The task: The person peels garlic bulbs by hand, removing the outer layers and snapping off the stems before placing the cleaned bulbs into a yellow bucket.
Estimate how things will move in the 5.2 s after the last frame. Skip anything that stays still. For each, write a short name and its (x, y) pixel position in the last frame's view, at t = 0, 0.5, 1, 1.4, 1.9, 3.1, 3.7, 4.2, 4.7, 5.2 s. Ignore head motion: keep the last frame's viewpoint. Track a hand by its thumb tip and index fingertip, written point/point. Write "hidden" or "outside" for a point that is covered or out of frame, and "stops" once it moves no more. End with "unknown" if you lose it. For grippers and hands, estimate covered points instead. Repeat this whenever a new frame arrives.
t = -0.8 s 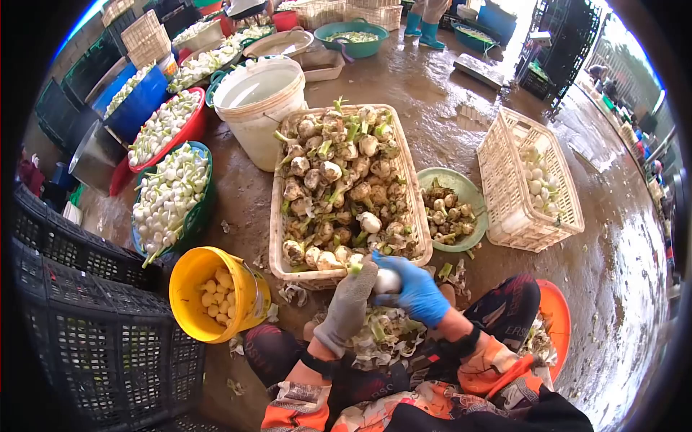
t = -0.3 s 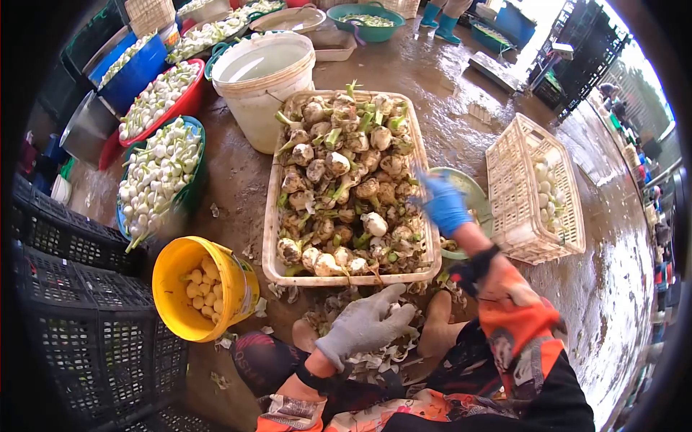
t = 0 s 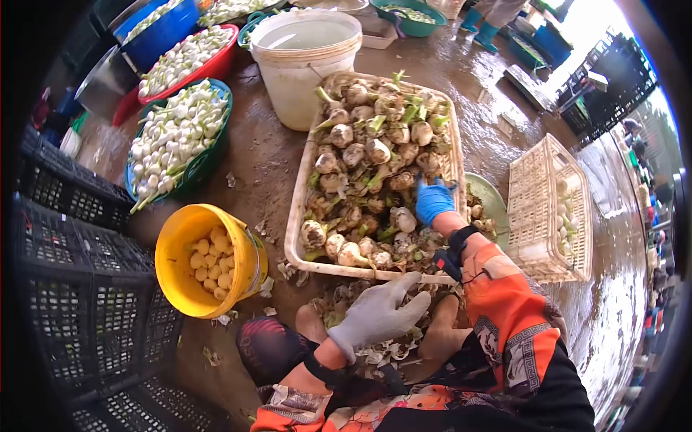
garlic bulb: (429, 165) (410, 286) (406, 300) (418, 289) (392, 294) (356, 279) (588, 217) hidden hidden hidden
garlic bulb: hidden hidden hidden hidden hidden hidden hidden hidden (401, 278) (399, 295)
small blue peeling knife: hidden hidden (432, 270) hidden hidden hidden (580, 235) (555, 242) (509, 251) (430, 263)
left hand: (425, 298)/(413, 276) (429, 298)/(408, 254) (424, 312)/(414, 271) (397, 270)/(419, 275) (370, 274)/(388, 255) (332, 253)/(364, 235) (431, 300)/(428, 286) (409, 281)/(412, 267) (420, 283)/(397, 250) (419, 307)/(407, 254)
right hand: (424, 200)/(420, 175) (436, 273)/(430, 241) (427, 294)/(430, 263) (448, 284)/(450, 267) (474, 290)/(470, 274) (419, 351)/(419, 332) (571, 220)/(564, 214) (411, 201)/(400, 190) (401, 254)/(410, 232) (420, 282)/(418, 257)

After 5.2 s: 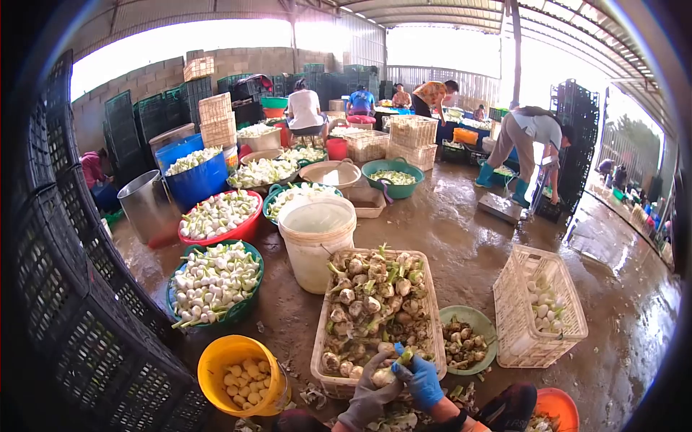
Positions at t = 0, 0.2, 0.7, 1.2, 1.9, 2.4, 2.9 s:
garlic bulb: (385, 377) (384, 380) (392, 371) (382, 383) (378, 381) (360, 373) (354, 370)
left hand: (400, 383)/(388, 354) (395, 383)/(391, 358) (395, 360)/(404, 364) (376, 370)/(389, 366) (358, 357)/(385, 355) (329, 355)/(361, 345) (332, 357)/(351, 350)
right hand: (394, 364)/(393, 354) (399, 376)/(394, 363) (413, 363)/(412, 354) (419, 390)/(417, 383) (397, 378)/(395, 379) (413, 407)/(406, 406) (421, 370)/(417, 366)

